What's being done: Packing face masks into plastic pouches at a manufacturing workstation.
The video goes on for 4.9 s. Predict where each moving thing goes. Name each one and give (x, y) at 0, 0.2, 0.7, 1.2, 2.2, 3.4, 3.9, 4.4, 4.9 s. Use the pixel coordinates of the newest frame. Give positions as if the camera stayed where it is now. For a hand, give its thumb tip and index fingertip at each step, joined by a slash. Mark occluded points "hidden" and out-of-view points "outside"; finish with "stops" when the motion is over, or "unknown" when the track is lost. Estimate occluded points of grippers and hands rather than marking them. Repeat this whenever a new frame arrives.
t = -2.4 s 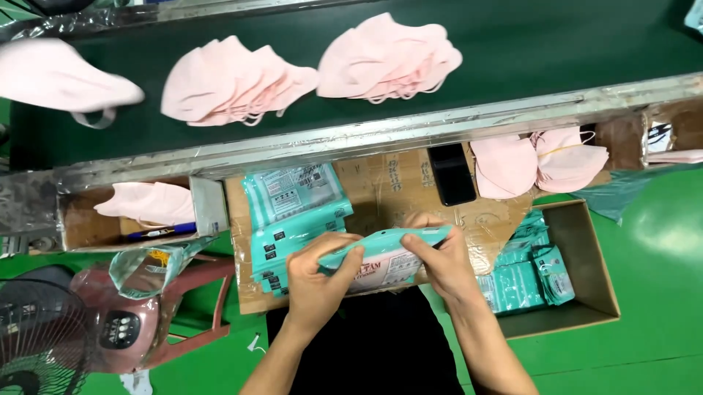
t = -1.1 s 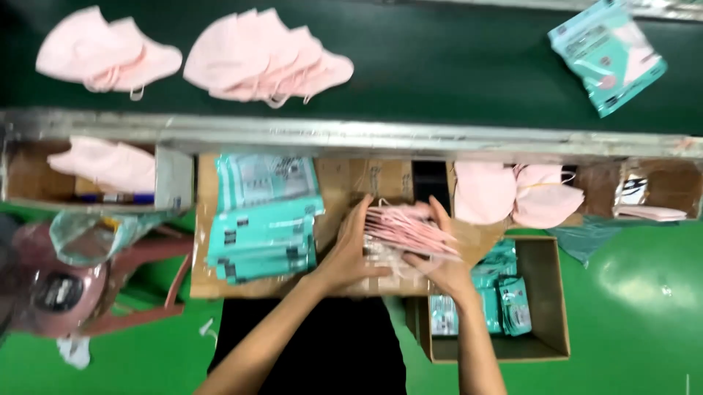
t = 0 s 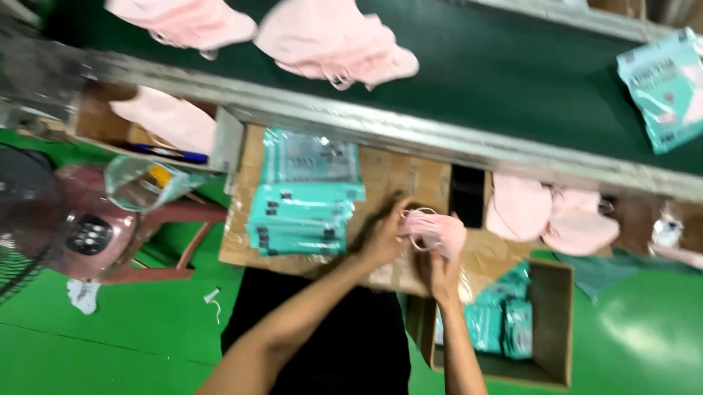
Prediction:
teal plastic pouch: (312, 160) (312, 160) (308, 157) (315, 162) (328, 169) (356, 249) (383, 275) (419, 258) outside
stack of pink masks: (433, 232) (437, 223) (354, 214) (419, 192) (354, 227) hidden (373, 283) (408, 274) hidden
stack of pink masks: (333, 42) (333, 42) (333, 42) (333, 42) (333, 42) (333, 42) (333, 42) (333, 42) (488, 79)
left hand: (414, 237)/(408, 194) (404, 242)/(400, 202) (326, 194)/(324, 192) (323, 186)/(322, 184) (337, 241)/(335, 237) (366, 257)/(367, 235) (347, 234)/(347, 231) (412, 251)/(414, 241) (511, 107)/(527, 80)
right hand: (435, 244)/(452, 218) (453, 232)/(451, 236) (380, 202)/(374, 191) (443, 189)/(428, 176) (365, 210)/(376, 195) (392, 258)/(402, 237) (440, 235)/(440, 234) (425, 252)/(430, 244) (587, 174)/(624, 155)

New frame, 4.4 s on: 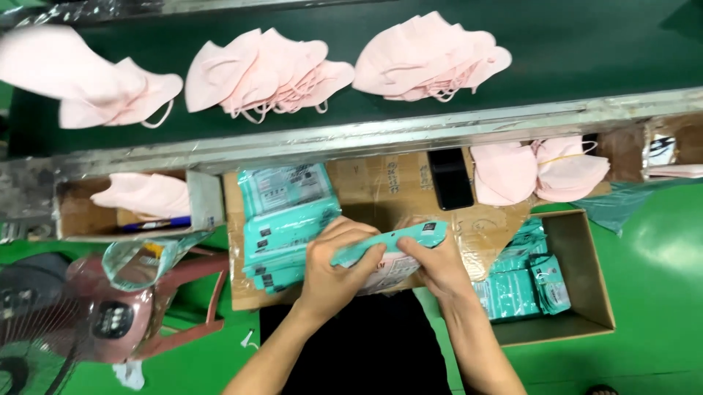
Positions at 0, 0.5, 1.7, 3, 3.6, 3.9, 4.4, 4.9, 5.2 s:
teal plastic pouch: (388, 255) (665, 40) (665, 40) (665, 40) (665, 40) (665, 40) hidden hidden hidden
teal plastic pouch: (287, 191) (287, 191) (287, 191) (264, 211) (339, 165) (284, 202) (334, 214) (346, 257) (354, 276)
stack of pink masks: (431, 58) (426, 58) (416, 224) (316, 237) (344, 262) (336, 246) (333, 215) (348, 278) (353, 296)
left hand: (382, 249)/(382, 239) (447, 82)/(452, 53) (412, 242)/(390, 192) (299, 228)/(296, 213) (330, 269)/(313, 256) (322, 250)/(311, 230) (386, 305)/(386, 285) (293, 248)/(290, 239) (318, 255)/(317, 244)
right hand: (403, 244)/(405, 235) (523, 126)/(547, 99) (402, 247)/(440, 186) (329, 214)/(332, 199) (362, 229)/(370, 213) (341, 224)/(366, 194) (376, 245)/(376, 230) (407, 233)/(414, 215) (400, 232)/(400, 226)

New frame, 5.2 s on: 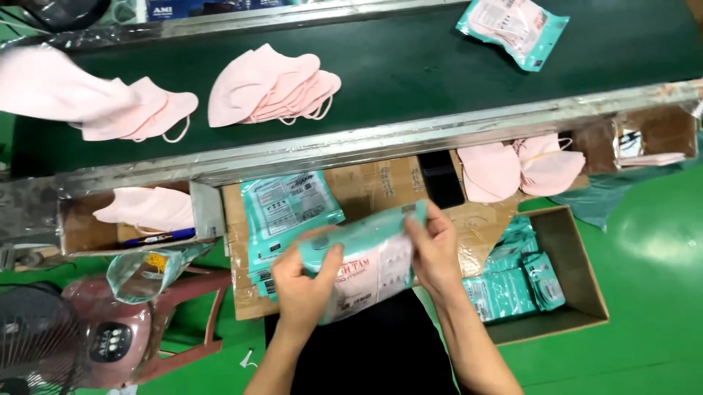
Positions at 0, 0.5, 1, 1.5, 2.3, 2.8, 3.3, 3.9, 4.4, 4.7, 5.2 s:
teal plastic pouch: (362, 263) (376, 196) (594, 57) stops
teal plastic pouch: (289, 205) (289, 205) (289, 205) (289, 205) (288, 210) (301, 210) (344, 182) (364, 198) (380, 247) (383, 266) (388, 266)
stack of pink masks: (272, 88) (272, 88) (360, 154) (415, 235) (397, 213) (338, 253) (362, 254) (371, 200) (375, 244) (378, 280) (386, 277)
left hand: (328, 244)/(327, 233) (358, 195)/(334, 165) (359, 154)/(367, 143) (414, 263)/(382, 201) (302, 231)/(300, 227) (311, 236)/(310, 228) (318, 241)/(291, 220) (382, 257)/(378, 243) (383, 252)/(379, 235) (340, 245)/(339, 234) (360, 250)/(358, 244)
right hand: (404, 222)/(404, 216) (403, 195)/(412, 194) (412, 178)/(425, 137) (413, 253)/(433, 203) (414, 207)/(411, 192) (347, 234)/(344, 225) (374, 229)/(379, 212) (387, 235)/(380, 224) (406, 256)/(411, 241) (440, 228)/(444, 209) (416, 239)/(425, 232)

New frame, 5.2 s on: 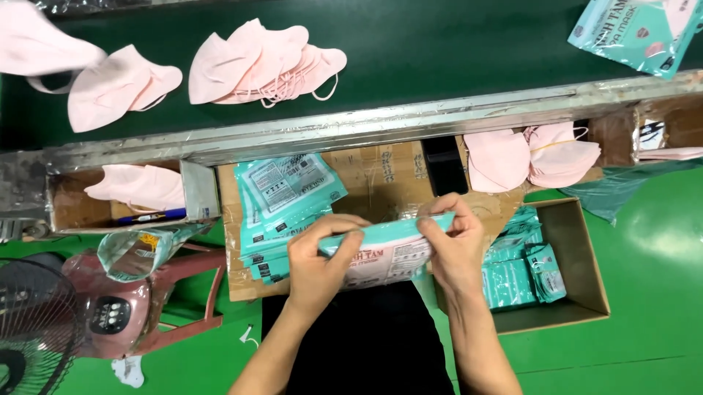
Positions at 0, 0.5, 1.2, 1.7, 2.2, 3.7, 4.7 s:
teal plastic pouch: (384, 250) (473, 86) outside stops
teal plastic pouch: (288, 189) (288, 189) (288, 189) (288, 189) (288, 189) (330, 179) (393, 240)
stack of pink masks: (265, 66) (264, 59) (436, 205) (424, 221) (420, 202) (371, 217) hidden
left hand: (356, 232)/(354, 226) (330, 121)/(279, 62) (417, 237)/(394, 173) (425, 245)/(395, 182) (365, 225)/(368, 199) (346, 228)/(341, 215) (405, 252)/(407, 230)
right hand: (416, 223)/(425, 215) (472, 122)/(501, 105) (427, 221)/(435, 186) (412, 240)/(436, 190) (434, 207)/(435, 193) (379, 207)/(394, 186) (425, 249)/(434, 229)

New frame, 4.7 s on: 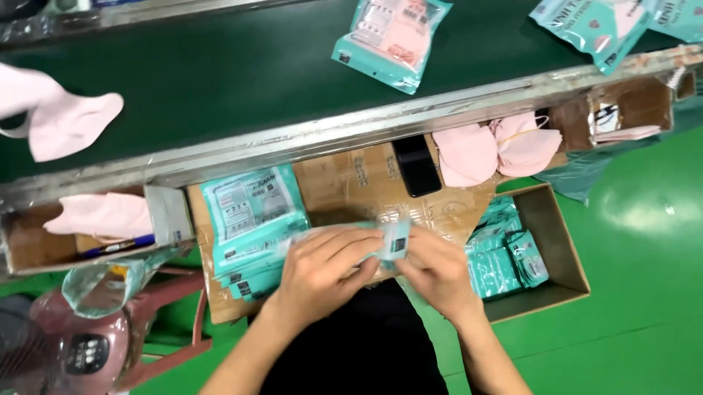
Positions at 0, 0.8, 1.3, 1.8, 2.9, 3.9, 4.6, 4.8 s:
teal plastic pouch: (357, 244) (373, 248) (397, 248) (400, 231) (375, 50) stops
stack of pink masks: hidden (379, 256) (389, 249) (399, 241) (373, 55) stops
thin stack of pink masks: (466, 155) (466, 155) (466, 155) (466, 155) (466, 155) (465, 160) (447, 202) (469, 165)
left hand: (373, 253)/(373, 231) (343, 227)/(343, 224) (381, 240)/(378, 236) (376, 220)/(373, 221) (286, 129)/(261, 98) (420, 240)/(420, 215) (433, 223)/(416, 183) (427, 232)/(403, 186)
right hand: (396, 248)/(402, 228) (411, 245)/(413, 234) (405, 256)/(410, 247) (409, 248)/(415, 245) (488, 152)/(488, 131) (472, 163)/(492, 130) (467, 206)/(468, 199) (491, 164)/(493, 158)

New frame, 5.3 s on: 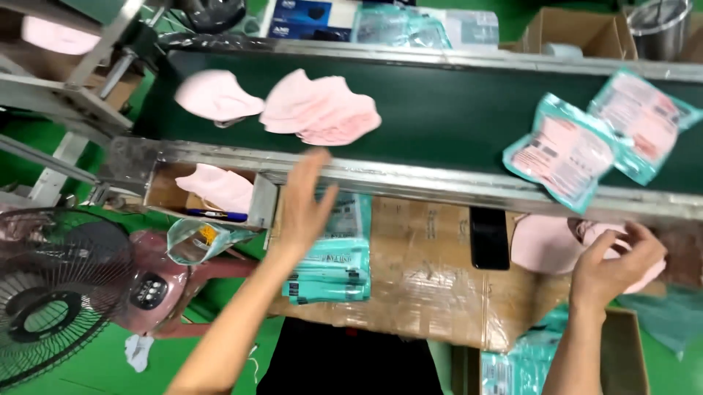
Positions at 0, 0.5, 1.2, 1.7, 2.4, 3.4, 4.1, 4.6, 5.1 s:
teal plastic pouch: (343, 217) (343, 217) (343, 217) (343, 217) (305, 214) (356, 252) (390, 316) (333, 330) (338, 321)
stack of pink masks: (321, 110) (344, 138) (441, 291) (438, 281) (306, 263) (465, 352) (346, 361) (248, 369) (246, 349)
left hand: (340, 192)/(330, 156) (360, 143)/(372, 131) (432, 316)/(414, 245) (428, 296)/(419, 252) (323, 244)/(328, 228) (370, 298)/(362, 272) (376, 352)/(382, 318) (290, 299)/(294, 289) (310, 310)/(311, 298)
right hand: (605, 232)/(625, 221) (483, 208)/(512, 177) (434, 300)/(478, 258) (449, 285)/(452, 265) (361, 244)/(367, 231) (413, 299)/(453, 287) (417, 340)/(433, 321) (405, 302)/(406, 299) (374, 299)/(381, 302)

